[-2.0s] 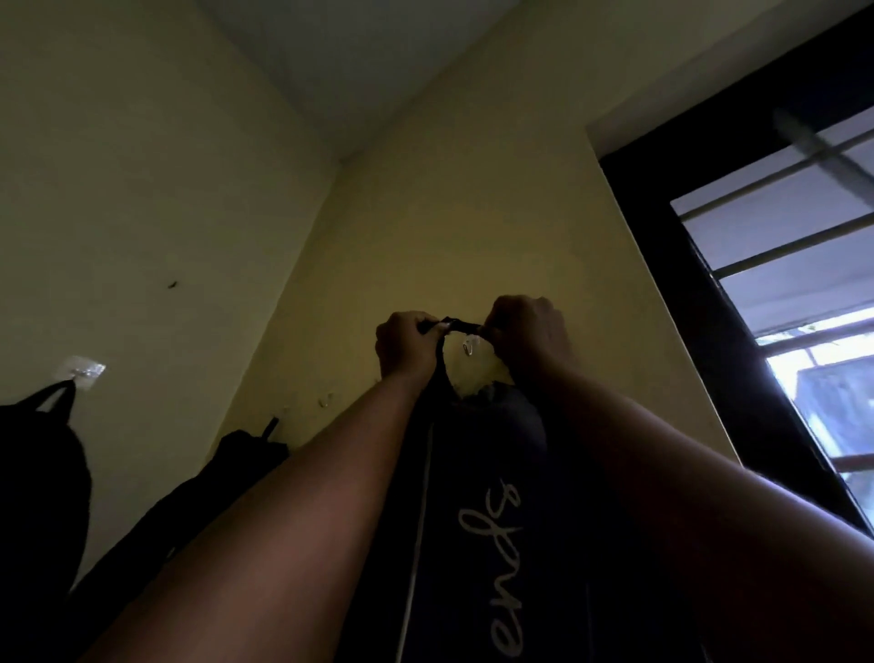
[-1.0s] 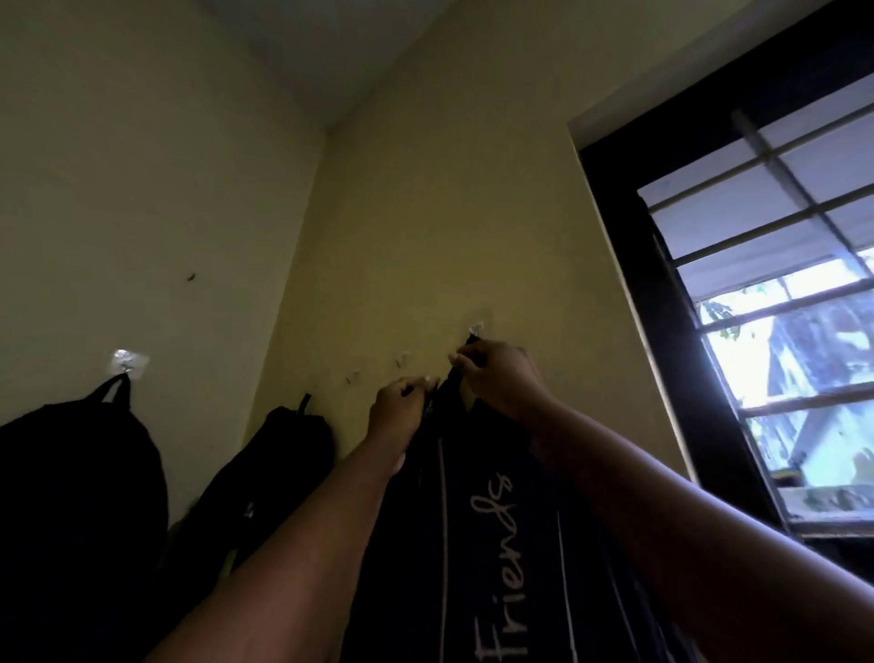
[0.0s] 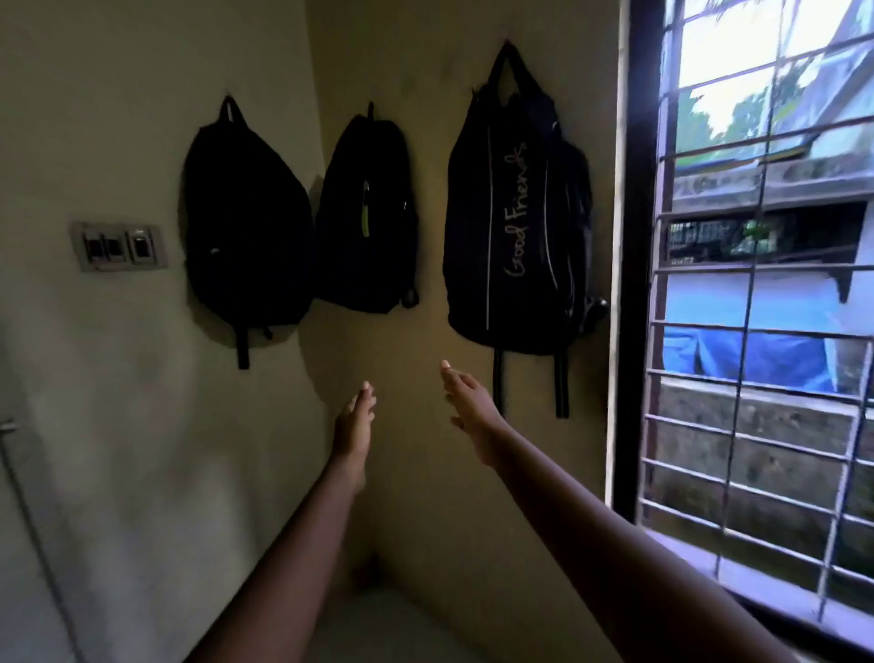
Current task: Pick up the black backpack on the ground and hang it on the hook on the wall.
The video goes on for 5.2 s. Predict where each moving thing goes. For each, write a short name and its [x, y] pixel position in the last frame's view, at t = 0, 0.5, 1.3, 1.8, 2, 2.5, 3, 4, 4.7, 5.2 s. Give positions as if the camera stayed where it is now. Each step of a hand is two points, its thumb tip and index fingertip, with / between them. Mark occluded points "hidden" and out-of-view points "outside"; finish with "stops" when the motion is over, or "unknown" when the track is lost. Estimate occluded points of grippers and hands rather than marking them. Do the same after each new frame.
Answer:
black backpack with maroon patch: hidden outside outside outside outside outside outside outside outside [346, 653]
left hand: [366, 391]/[375, 392] outside/[412, 662] outside outside outside outside outside outside outside [333, 458]/[345, 468]
right hand: [440, 372]/[440, 381] [478, 641]/[479, 662] outside outside outside outside outside outside outside [343, 477]/[344, 485]

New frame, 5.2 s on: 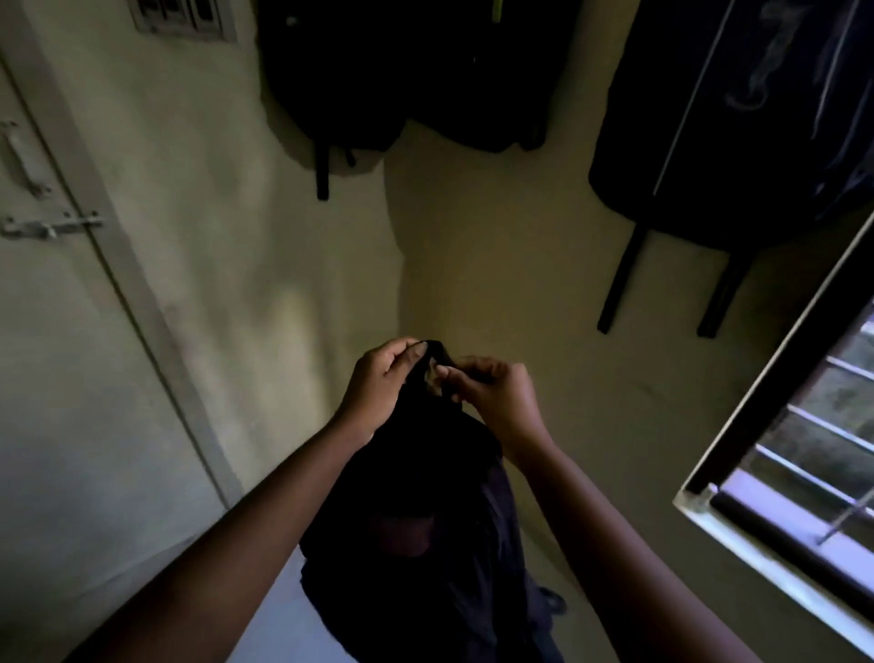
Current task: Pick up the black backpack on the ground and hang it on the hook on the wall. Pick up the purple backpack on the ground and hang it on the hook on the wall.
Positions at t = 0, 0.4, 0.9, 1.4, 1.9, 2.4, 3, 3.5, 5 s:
black backpack with maroon patch: [423, 547] [489, 348] [537, 163] outside outside outside outside outside outside
left hand: [428, 334]/[440, 349] [499, 184]/[504, 185] outside outside outside outside outside outside outside
right hand: [440, 362]/[439, 371] [511, 171]/[509, 167] outside outside outside outside outside outside outside

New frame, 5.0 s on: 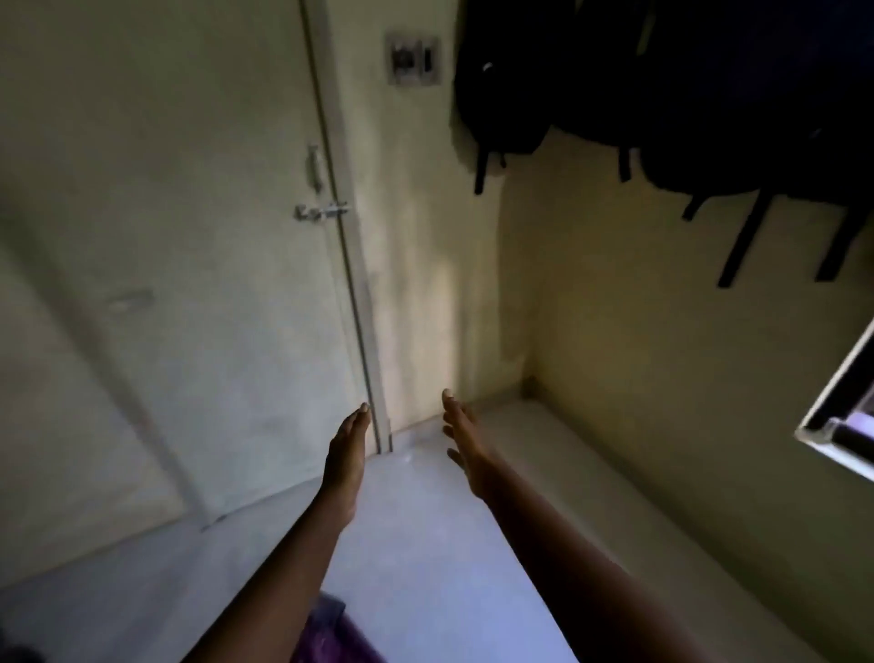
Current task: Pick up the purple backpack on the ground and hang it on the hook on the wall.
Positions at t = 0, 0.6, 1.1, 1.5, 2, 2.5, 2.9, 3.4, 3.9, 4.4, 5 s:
purple backpack: [332, 638] [332, 638] [332, 638] [332, 629] [247, 574] [120, 659] [118, 624] [344, 438] [476, 319] [577, 224] [713, 96]
left hand: [360, 414]/[365, 412] [307, 604]/[307, 601] outside outside [270, 654]/[275, 618] [291, 657]/[312, 631] [299, 569]/[313, 560] [398, 365]/[406, 365] [486, 240]/[486, 241] [581, 100]/[587, 100] outside
right hand: [435, 400]/[435, 411] [338, 580]/[336, 606] outside outside [285, 629]/[286, 637] [315, 623]/[316, 646] [319, 553]/[332, 567] [403, 381]/[404, 379] [492, 237]/[487, 244] [600, 101]/[595, 101] outside

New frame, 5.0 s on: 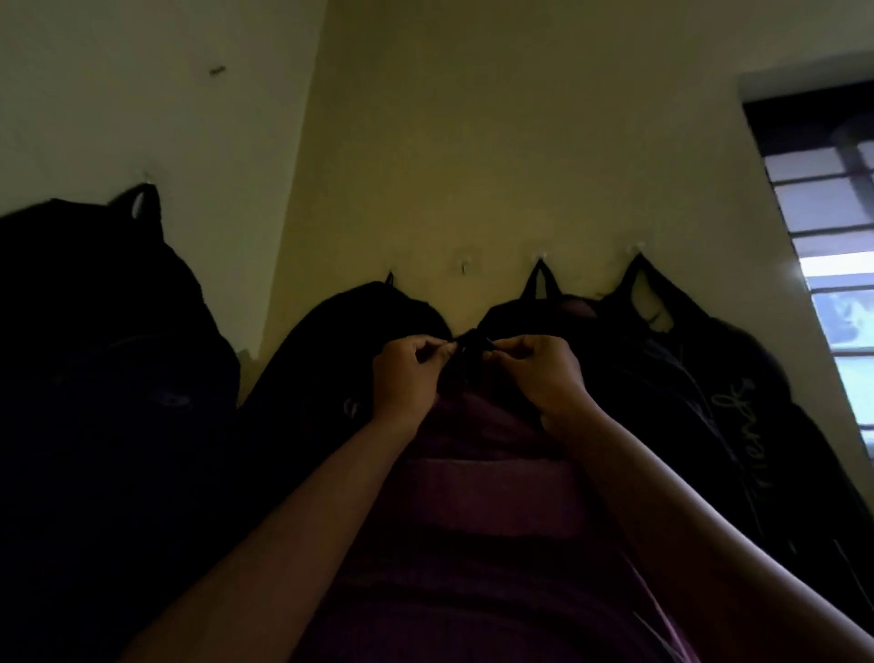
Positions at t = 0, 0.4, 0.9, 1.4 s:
purple backpack: [485, 547] [481, 425] [471, 377] [473, 378]
left hand: [450, 335]/[448, 339] [451, 273]/[448, 273] [446, 250]/[442, 254] [455, 273]/[439, 271]
right hand: [487, 346]/[486, 344] [478, 284]/[482, 285] [470, 257]/[476, 257] [480, 271]/[484, 275]

